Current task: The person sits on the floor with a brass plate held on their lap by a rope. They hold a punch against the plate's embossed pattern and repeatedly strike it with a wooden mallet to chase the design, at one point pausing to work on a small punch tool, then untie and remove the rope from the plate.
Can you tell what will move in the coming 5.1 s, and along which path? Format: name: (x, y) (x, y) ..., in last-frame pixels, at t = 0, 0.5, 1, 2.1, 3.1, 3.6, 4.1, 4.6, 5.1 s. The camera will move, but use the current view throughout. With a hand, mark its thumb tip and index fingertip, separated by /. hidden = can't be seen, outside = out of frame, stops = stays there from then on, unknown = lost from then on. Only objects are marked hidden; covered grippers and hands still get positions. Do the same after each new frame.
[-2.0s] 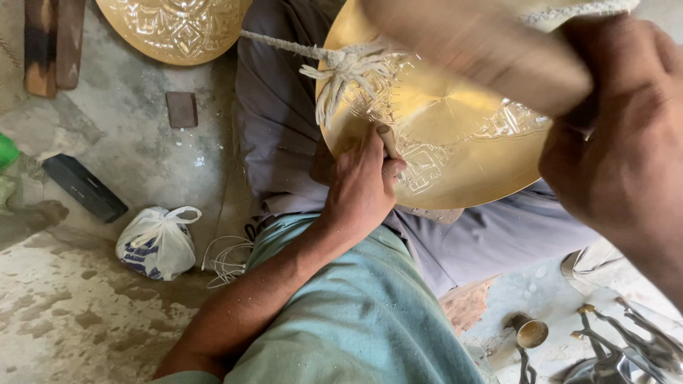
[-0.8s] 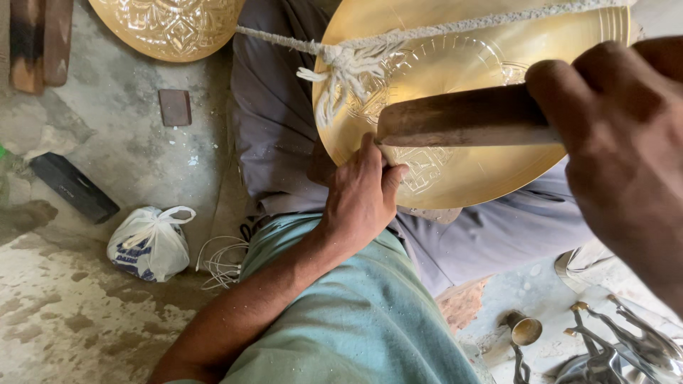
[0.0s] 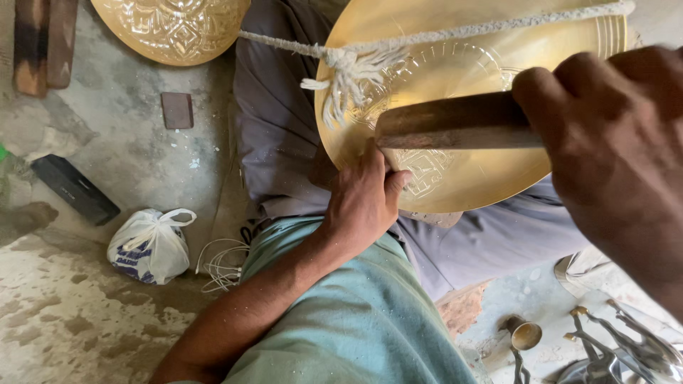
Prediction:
wooden mallet stick: (539, 119) (516, 95) (531, 65) (559, 155) (523, 251) (512, 238) (645, 219) (488, 142) (546, 113)
small metal punch: (392, 160) (391, 159) (395, 161) (388, 159) (305, 78) (282, 83) (422, 119) (424, 123) (427, 127)
left hand: (411, 174)/(392, 156) (412, 173)/(388, 158) (412, 177)/(390, 159) (406, 169)/(390, 141) (322, 91)/(310, 87) (300, 101)/(290, 76) (429, 139)/(431, 108) (429, 144)/(427, 131) (433, 143)/(426, 130)
right hand: (553, 111)/(529, 83) (555, 105)/(534, 71) (543, 116)/(518, 88) (593, 161)/(572, 131) (501, 235)/(520, 236) (492, 223)/(517, 225) (545, 234)/(581, 214) (517, 172)/(548, 150) (563, 173)/(583, 149)

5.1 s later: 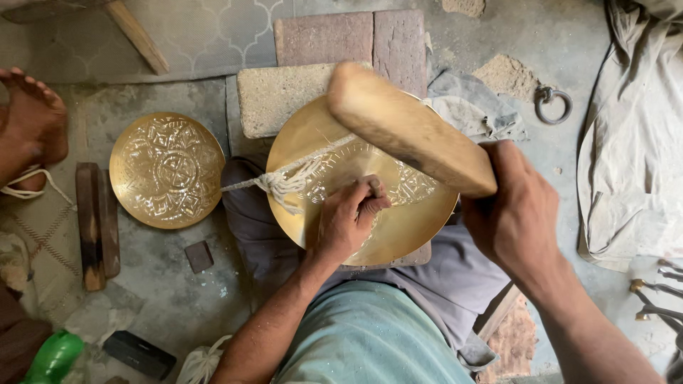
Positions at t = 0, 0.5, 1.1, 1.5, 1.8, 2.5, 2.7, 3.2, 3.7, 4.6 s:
wooden mallet stick: (443, 149) (449, 179) (440, 170) (440, 149) (438, 154) (446, 186) (437, 166) (479, 161) (448, 196) (476, 214)
small metal punch: (377, 190) (379, 201) (376, 196) (375, 197) (377, 199) (378, 204) (380, 202) (382, 206) (383, 205) (390, 208)
left hand: (387, 199)/(377, 192) (389, 204)/(380, 199) (388, 205)/(378, 199) (386, 207)/(376, 200) (386, 209)/(378, 201) (388, 211)/(381, 202) (387, 213)/(381, 203) (388, 216)/(381, 206) (387, 218)/(380, 209) (389, 221)/(388, 209)
right hand: (481, 183)/(481, 162) (475, 180)/(477, 168) (470, 183)/(473, 165) (457, 186)/(464, 166) (456, 184)/(465, 169) (473, 191)/(477, 182) (472, 191)/(477, 180) (476, 203)/(485, 179) (479, 216)/(485, 200) (490, 248)/(503, 223)

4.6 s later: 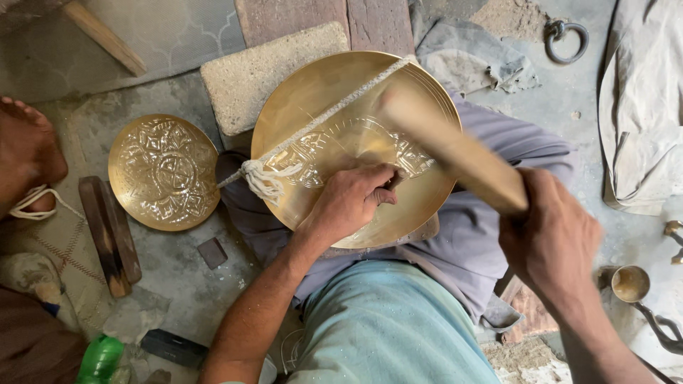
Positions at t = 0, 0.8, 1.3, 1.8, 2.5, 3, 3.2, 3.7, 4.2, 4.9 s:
wooden mallet stick: (486, 176) (540, 159) (528, 137) (494, 157) (504, 170) (492, 169) (514, 156) (522, 168) (529, 193) (494, 233)
small metal punch: (393, 181) (376, 185) (371, 189) (373, 187) (374, 195) (375, 192) (377, 192) (381, 194) (386, 201) (386, 206)
left hand: (394, 195)/(391, 183) (388, 196)/(377, 181) (380, 196)/(370, 189) (382, 195)/(374, 189) (384, 199)/(376, 187) (384, 203)/(373, 195) (385, 203)/(374, 195) (386, 207)/(378, 195) (386, 212)/(382, 200) (383, 215)/(385, 202)
right hand: (504, 210)/(515, 182) (485, 203)/(519, 189) (494, 176)/(522, 140) (498, 158)/(491, 133) (515, 177)/(495, 141) (519, 183)/(504, 153) (507, 195)/(507, 155) (514, 209)/(519, 166) (505, 232)/(520, 190) (504, 247)/(502, 213)

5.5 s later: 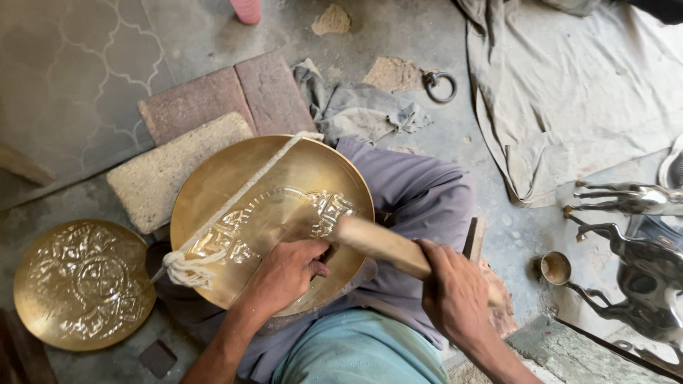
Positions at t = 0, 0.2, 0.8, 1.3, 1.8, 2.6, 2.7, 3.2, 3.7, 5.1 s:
wooden mallet stick: (418, 260) (413, 264) (428, 248) (416, 249) (434, 246) (412, 218) (425, 220) (427, 235) (424, 220) (433, 241)
small metal punch: (324, 256) (325, 257) (283, 261) (290, 269) (296, 254) (312, 251) (312, 252) (318, 251) (319, 251) (324, 255)
left hand: (322, 261)/(326, 252) (322, 264)/(326, 253) (301, 265)/(297, 258) (299, 273)/(295, 246) (306, 262)/(301, 243) (321, 258)/(311, 245) (321, 260)/(310, 250) (325, 258)/(313, 251) (325, 260)/(313, 254) (316, 263)/(322, 253)
right hand: (427, 280)/(425, 238) (426, 276)/(427, 237) (436, 265)/(433, 228) (428, 267)/(425, 231) (433, 266)/(438, 227) (424, 231)/(419, 193) (431, 225)/(408, 201) (434, 239)/(414, 211) (431, 247)/(434, 207) (432, 273)/(446, 239)

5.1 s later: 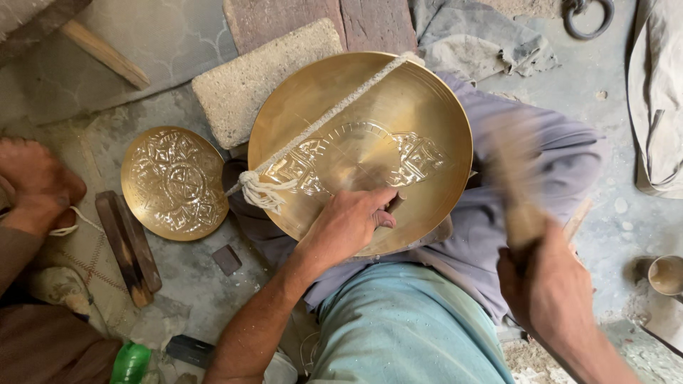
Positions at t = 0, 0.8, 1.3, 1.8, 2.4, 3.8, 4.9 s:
wooden mallet stick: (523, 213) (547, 210) (520, 221) (506, 239) (514, 224) (546, 189) (385, 127)
small metal punch: (392, 205) (391, 207) (388, 206) (387, 206) (392, 205) (322, 200) (347, 179)
left hand: (382, 211)/(390, 202) (383, 216)/(389, 201) (385, 216)/(387, 202) (382, 215)/(383, 203) (389, 218)/(387, 204) (340, 203)/(323, 188) (367, 174)/(353, 175)
right hand: (511, 248)/(540, 215) (504, 251)/(536, 222) (510, 250)/(531, 211) (507, 258)/(518, 216) (507, 265)/(527, 215) (516, 204)/(541, 190) (441, 148)/(412, 79)

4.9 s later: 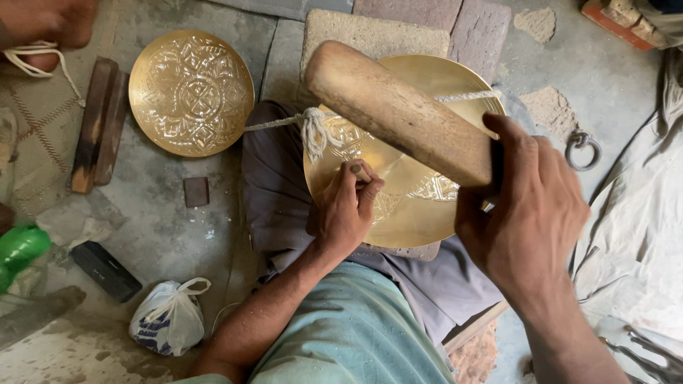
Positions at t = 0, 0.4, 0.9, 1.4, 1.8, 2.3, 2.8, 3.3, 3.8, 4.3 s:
wooden mallet stick: (443, 144) (425, 157) (431, 151) (445, 172) (455, 179) (405, 155) (403, 133) (460, 151) (476, 161) (408, 139)
right hand: (474, 184)/(491, 118) (471, 183)/(458, 139) (481, 182)/(469, 143) (471, 196)/(474, 147) (444, 178)/(424, 146) (443, 152)/(428, 126) (461, 146)/(438, 119) (470, 150)/(447, 127) (462, 153)/(445, 137) (450, 156)/(436, 128)

